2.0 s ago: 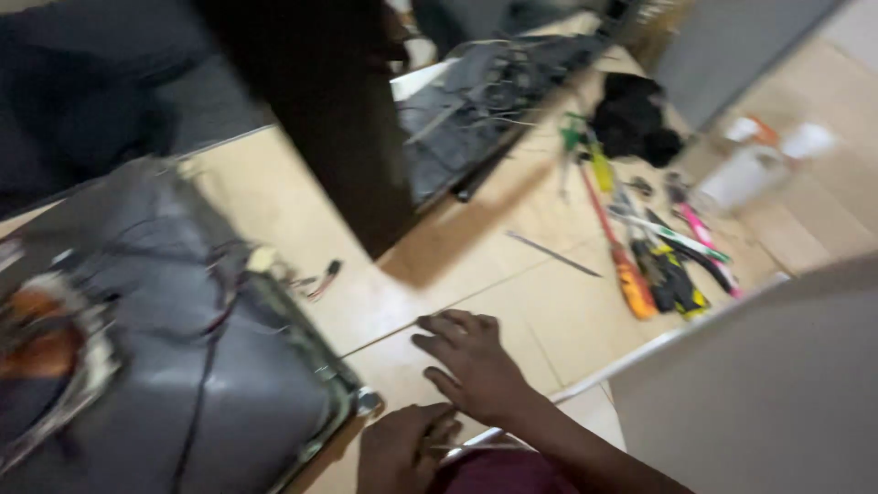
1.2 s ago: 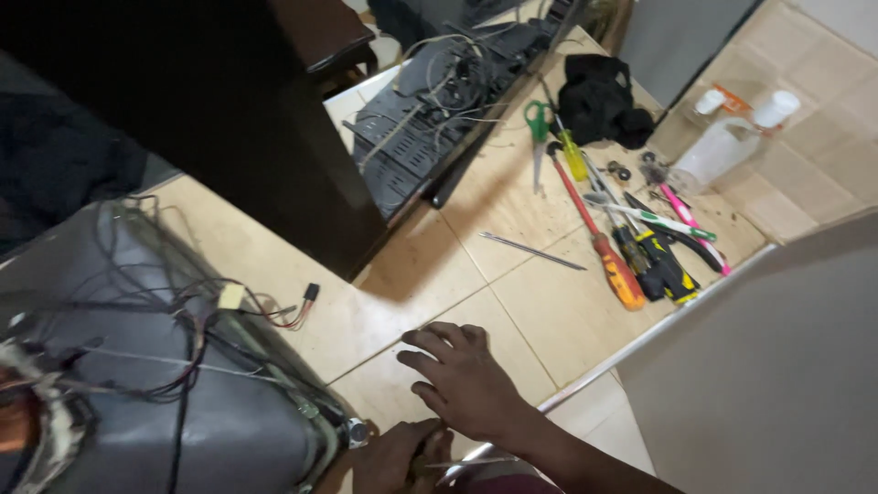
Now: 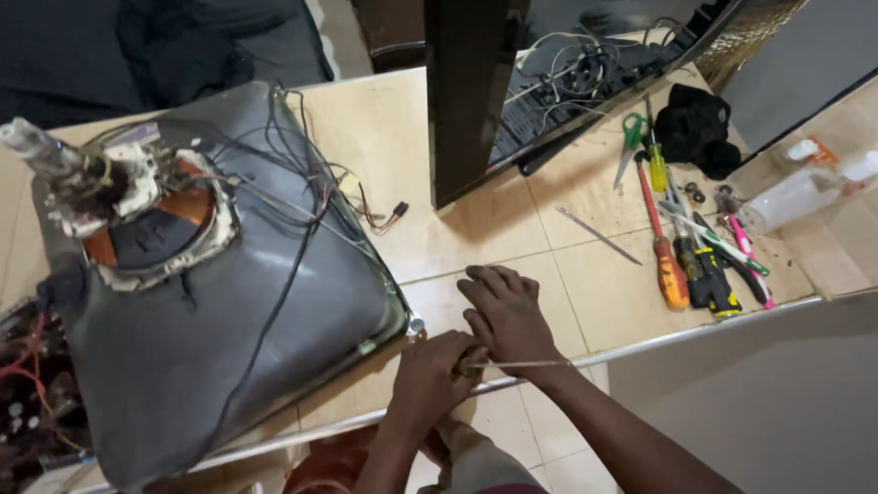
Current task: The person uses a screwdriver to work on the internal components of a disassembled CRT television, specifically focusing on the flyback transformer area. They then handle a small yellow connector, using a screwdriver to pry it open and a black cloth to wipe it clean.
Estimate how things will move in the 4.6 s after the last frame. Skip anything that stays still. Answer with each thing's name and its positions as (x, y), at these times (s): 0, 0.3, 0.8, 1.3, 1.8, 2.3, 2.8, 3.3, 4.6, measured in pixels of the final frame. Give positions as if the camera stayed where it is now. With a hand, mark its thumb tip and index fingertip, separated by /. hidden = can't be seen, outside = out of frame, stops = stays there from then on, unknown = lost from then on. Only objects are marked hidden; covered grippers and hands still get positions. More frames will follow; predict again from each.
yellow-handled screwdriver: (483, 364) (479, 359) (478, 362) (479, 360) (482, 359) (471, 356) (471, 355) (467, 352) (480, 326)
left hand: (481, 360)/(476, 349) (477, 363)/(475, 340) (477, 366)/(474, 347) (483, 357)/(472, 351) (486, 355)/(476, 348) (481, 351)/(477, 340) (480, 352)/(477, 342) (468, 353)/(475, 335) (476, 357)/(461, 317)
right hand: (468, 316)/(461, 286) (466, 315)/(457, 286) (465, 319)/(457, 289) (476, 324)/(468, 287) (479, 326)/(470, 291) (538, 338)/(535, 295) (553, 331)/(569, 279) (553, 323)/(579, 274) (521, 324)/(536, 288)

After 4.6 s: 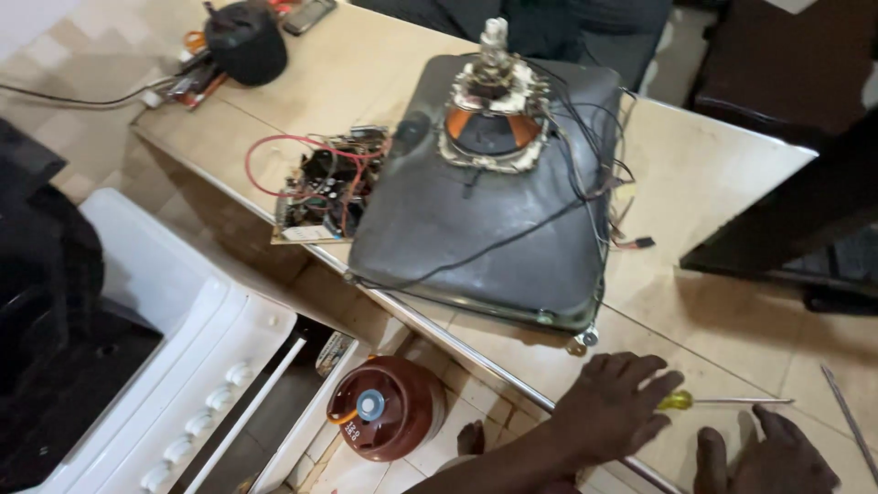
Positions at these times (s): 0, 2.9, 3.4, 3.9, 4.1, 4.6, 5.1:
small CRT neck circuit board with white socket: hidden (185, 157) (261, 179) (364, 209) (345, 139) (201, 68) (237, 115)
left hand: (660, 422)/(674, 378) (174, 145)/(166, 132) (283, 144)/(246, 47) (330, 251)/(329, 219) (329, 207)/(313, 170) (261, 216)/(245, 176) (287, 164)/(235, 121)

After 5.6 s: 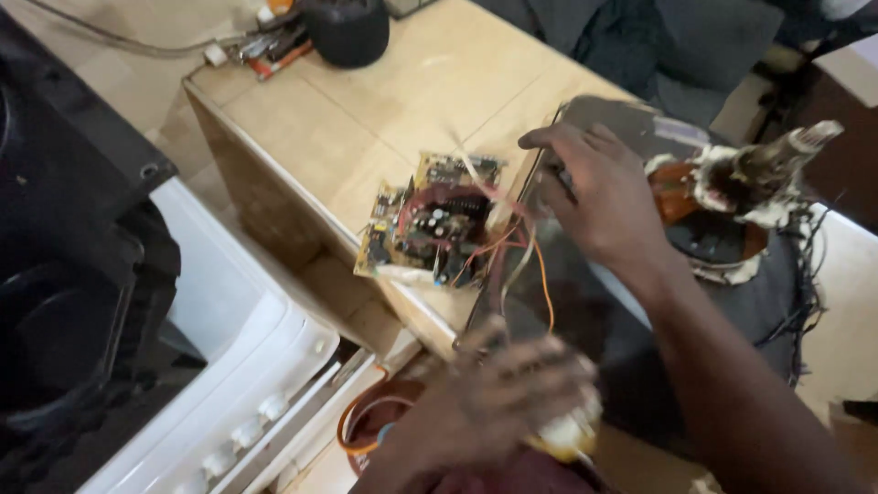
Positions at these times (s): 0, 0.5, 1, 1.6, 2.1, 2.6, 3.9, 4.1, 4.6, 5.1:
small CRT neck circuit board with white socket: (569, 423) outside (302, 289) (649, 304) (638, 371) (551, 435) (642, 289) (570, 233) (477, 211) (536, 216)
left hand: (547, 418)/(584, 381) outside/(571, 493) (318, 329)/(305, 217) (626, 366)/(673, 255) (623, 439)/(597, 316) (540, 461)/(516, 341) (684, 346)/(648, 202) (570, 242)/(574, 167) (442, 201)/(471, 145) (501, 297)/(510, 150)
right hand: (545, 181)/(534, 141) (563, 276)/(564, 241) (586, 379)/(572, 310) (778, 451)/(804, 383) (647, 398)/(639, 320) (562, 459)/(548, 410) (633, 305)/(679, 220) (612, 261)/(629, 178) (608, 263)/(637, 189) (516, 337)/(590, 178)

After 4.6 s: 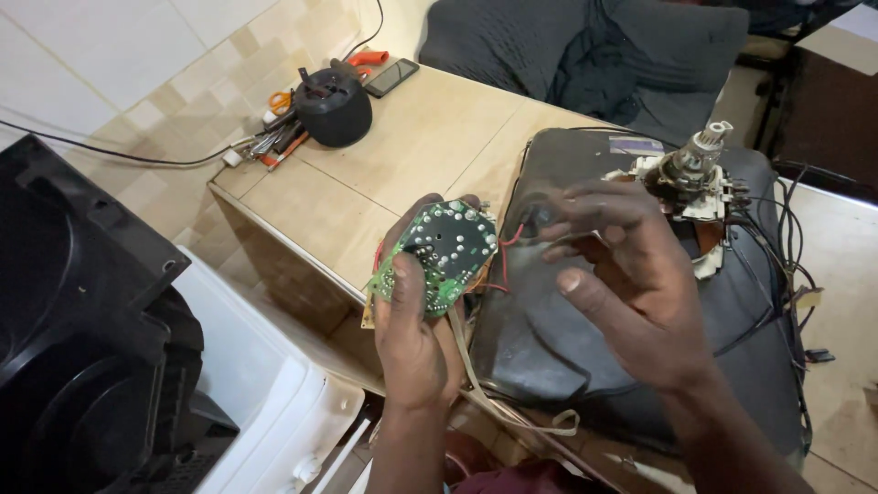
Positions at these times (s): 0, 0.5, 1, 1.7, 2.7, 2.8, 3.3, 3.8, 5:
small CRT neck circuit board with white socket: (439, 255) (484, 251) (534, 273) (616, 237) (611, 250) (612, 250) (599, 261) (579, 271) (514, 270)
left hand: (401, 255)/(427, 200) (441, 329)/(456, 199) (538, 370)/(494, 216) (583, 294)/(550, 211) (567, 281)/(553, 229) (568, 281)/(554, 231) (551, 275)/(565, 222) (553, 296)/(534, 214) (542, 264)/(542, 236)
right hand: (563, 280)/(571, 211) (490, 362)/(530, 209) (546, 346)/(564, 221) (664, 278)/(602, 254) (651, 289)/(588, 265) (650, 292)/(589, 267) (628, 318)/(583, 281) (617, 343)/(592, 325) outside

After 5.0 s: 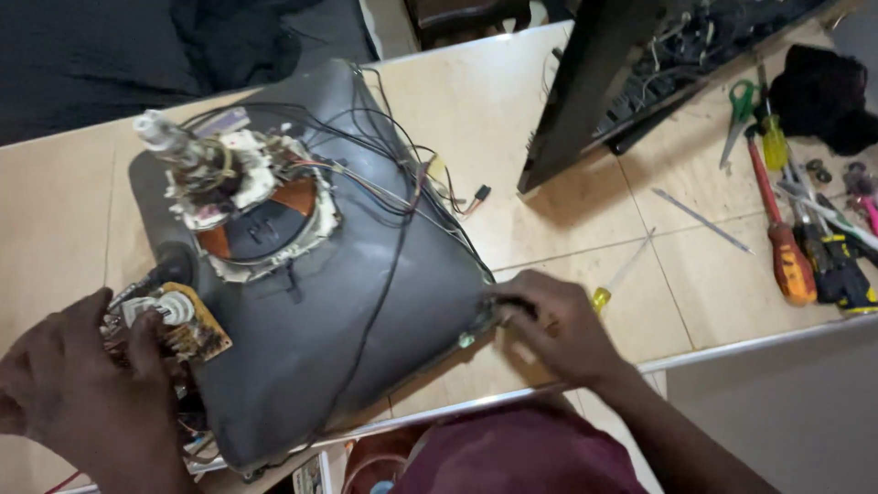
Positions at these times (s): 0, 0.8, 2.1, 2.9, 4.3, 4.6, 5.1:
small CRT neck circuit board with white socket: (171, 324) (186, 405) (185, 450) stops
small yellow wire connector: (436, 167) (436, 167) (436, 167) (436, 167) (426, 212) (444, 198) (444, 214)
small black plug with red wires: (481, 193) (490, 228) (472, 188) (473, 199) hidden hidden hidden
left hand: (145, 324)/(105, 306) (284, 391)/(227, 374) (347, 353)/(323, 324) (374, 326)/(339, 290) (335, 255)/(358, 236) (367, 249)/(363, 223) (420, 234)/(404, 210)
right hand: (502, 315)/(486, 294) (492, 239)/(491, 229) (343, 69)/(340, 57) (477, 266)/(460, 205) (442, 233)/(426, 194) (455, 196)/(428, 201) (450, 213)/(424, 216)

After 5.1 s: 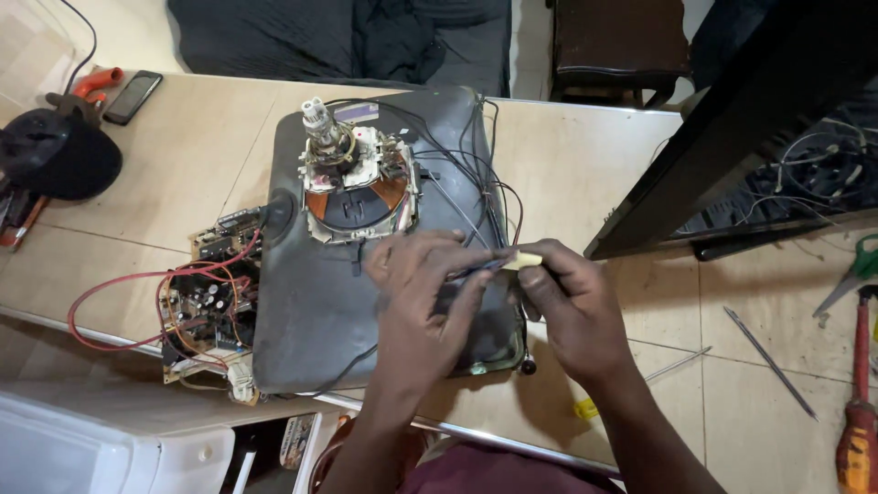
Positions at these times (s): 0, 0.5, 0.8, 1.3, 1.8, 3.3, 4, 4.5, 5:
small yellow wire connector: (523, 261) (532, 296) (514, 312) (475, 334) (494, 316) (520, 322) (520, 321) (519, 319) (515, 313)
small black and yellow screwdriver: hidden hidden hidden hidden outside (661, 387) (606, 392) (601, 387) (597, 386)
left hand: (497, 275)/(491, 250) (484, 297)/(500, 305) (476, 310)/(481, 301) (465, 340)/(471, 316) (496, 328)/(500, 312) (546, 342)/(531, 306) (540, 352)/(525, 311) (537, 339)/(524, 309) (532, 330)/(522, 298)
right hand: (529, 266)/(505, 259) (521, 282)/(524, 225) (509, 320)/(499, 284) (500, 357)/(498, 341) (688, 419)/(688, 398) (647, 392)/(633, 340) (581, 399)/(562, 351) (581, 390)/(562, 335) (576, 387)/(560, 333)

